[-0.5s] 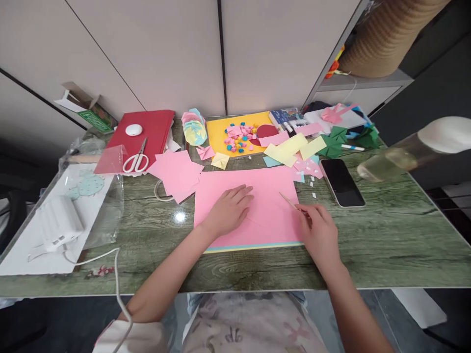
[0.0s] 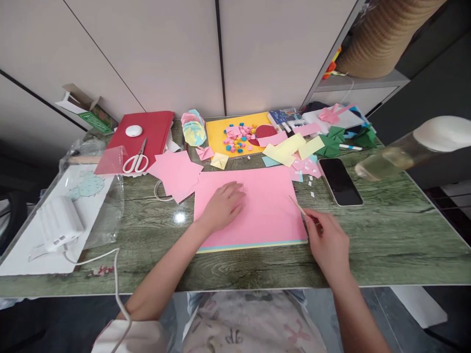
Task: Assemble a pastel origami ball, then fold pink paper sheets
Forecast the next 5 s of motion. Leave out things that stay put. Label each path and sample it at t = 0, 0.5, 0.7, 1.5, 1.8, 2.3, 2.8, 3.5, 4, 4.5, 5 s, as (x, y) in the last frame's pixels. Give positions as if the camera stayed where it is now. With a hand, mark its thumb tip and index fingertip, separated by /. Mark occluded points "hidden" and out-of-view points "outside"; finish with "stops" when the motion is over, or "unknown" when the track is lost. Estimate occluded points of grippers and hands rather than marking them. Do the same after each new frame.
thin wooden creasing stick: (301, 211) (299, 213) (296, 214) (268, 206) (240, 206) (249, 195) (261, 188) (318, 197) stops
small pink origami paper: (258, 204) (257, 206) (255, 207) (242, 209) (241, 206) (241, 206) (242, 208) (230, 229) (249, 233) (249, 212) (249, 217)
left hand: (245, 206)/(247, 197) (243, 216)/(242, 202) (242, 221)/(241, 200) (237, 235)/(232, 217) (238, 232)/(232, 216) (238, 231)/(231, 216) (235, 232)/(231, 217) (205, 226)/(213, 215) (197, 225)/(203, 213) (229, 224)/(236, 210) (230, 210)/(235, 204)
right hand: (310, 220)/(305, 213) (307, 223)/(302, 215) (304, 224)/(299, 214) (278, 217)/(268, 205) (251, 216)/(237, 206) (263, 203)/(249, 196) (272, 195)/(259, 185) (244, 248)/(241, 220) (274, 245)/(267, 231) (269, 249)/(264, 233) (274, 234)/(265, 226)

